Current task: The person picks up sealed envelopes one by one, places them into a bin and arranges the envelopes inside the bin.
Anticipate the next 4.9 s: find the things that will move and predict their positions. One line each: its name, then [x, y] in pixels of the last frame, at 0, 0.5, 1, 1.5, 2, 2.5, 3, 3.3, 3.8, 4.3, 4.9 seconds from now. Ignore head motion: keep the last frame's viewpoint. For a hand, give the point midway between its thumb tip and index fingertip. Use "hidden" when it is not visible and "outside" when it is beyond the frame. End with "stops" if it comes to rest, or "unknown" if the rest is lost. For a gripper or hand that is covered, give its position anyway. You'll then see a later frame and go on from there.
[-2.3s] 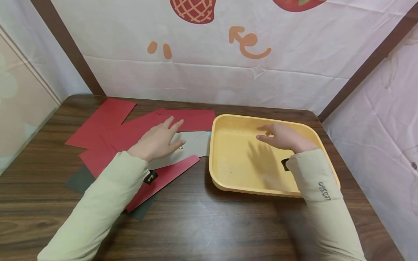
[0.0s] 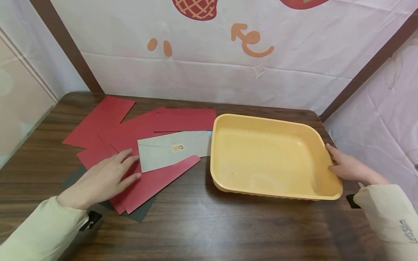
small red envelope: [185, 120] [185, 120] [185, 120] [185, 120] [186, 118] [183, 123] [175, 135] [173, 141] stops
left hand: [131, 168] [133, 160] [139, 143] [142, 128] [167, 126] [161, 134] [150, 150] [148, 157] [139, 140] [142, 145] [138, 139]

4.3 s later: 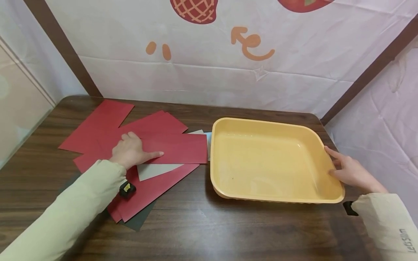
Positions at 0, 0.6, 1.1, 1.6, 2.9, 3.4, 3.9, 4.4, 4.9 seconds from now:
small red envelope: [172, 148] [172, 147] [170, 144] hidden [243, 154] [252, 157] [256, 162] stops
left hand: [141, 150] [137, 143] [125, 136] unknown

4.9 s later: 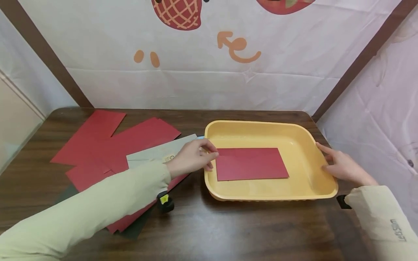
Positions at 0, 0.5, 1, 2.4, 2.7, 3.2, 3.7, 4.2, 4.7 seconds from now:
gray envelope with gold sticker: [163, 153] [163, 153] [163, 153] [172, 139] [172, 134] [172, 131] [171, 132] [173, 130] [169, 134]
large red envelope: [127, 144] [127, 144] [127, 144] [131, 134] [131, 133] [130, 136] [129, 133] stops
light blue envelope: [201, 138] [201, 138] [201, 138] [201, 125] [198, 121] [194, 121] [189, 126] stops
large red envelope with open flap: [133, 218] [133, 218] [133, 218] [159, 172] [163, 167] [170, 163] [169, 164] [169, 164] [156, 171]
large red envelope: [167, 131] [167, 131] [167, 131] [168, 118] hidden hidden hidden hidden hidden
large red envelope: [87, 175] [87, 175] [87, 175] [96, 166] [97, 167] [99, 172] [94, 170] [94, 170] hidden
black envelope: [134, 230] [134, 230] [134, 230] [132, 210] [135, 204] [158, 196] [129, 199] stops
left hand: [209, 155] [169, 170] [132, 185] [136, 180] [141, 174] [148, 171] [144, 165] [151, 143] [146, 148]

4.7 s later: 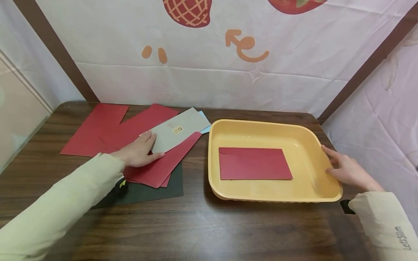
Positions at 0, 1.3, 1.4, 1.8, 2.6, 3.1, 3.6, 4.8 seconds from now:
gray envelope with gold sticker: [174, 131] [174, 134] [173, 137] [172, 148] [173, 147] [173, 147] [173, 146] hidden
large red envelope with open flap: [161, 167] [152, 169] stops
left hand: [151, 145] [141, 146] [139, 149] [135, 158] [146, 153] [140, 147] [134, 145] unknown

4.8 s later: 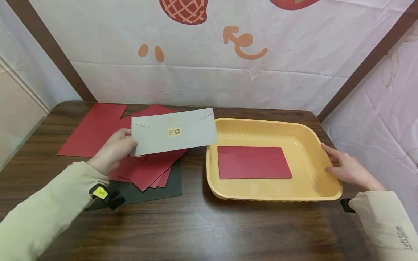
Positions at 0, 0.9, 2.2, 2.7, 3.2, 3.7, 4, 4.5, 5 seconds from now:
gray envelope with gold sticker: hidden [235, 145] [251, 159] [252, 161] [258, 162] stops

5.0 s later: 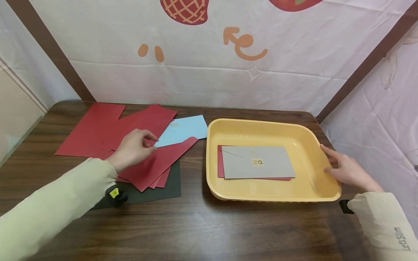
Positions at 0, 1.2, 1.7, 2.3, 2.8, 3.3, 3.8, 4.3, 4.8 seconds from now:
large red envelope: [144, 125] [131, 134] [129, 136] [124, 143] [129, 151] [136, 157] [148, 163] [145, 160] [146, 159]
large red envelope with open flap: [155, 165] [155, 165] [166, 161] [174, 161] [185, 161] [188, 165] stops
large red envelope: hidden [164, 116] [160, 118] [148, 123] [145, 125] stops
left hand: [149, 145] [138, 154] [144, 158] [151, 165] [169, 161] [173, 154] [148, 147] [116, 150] [116, 157]

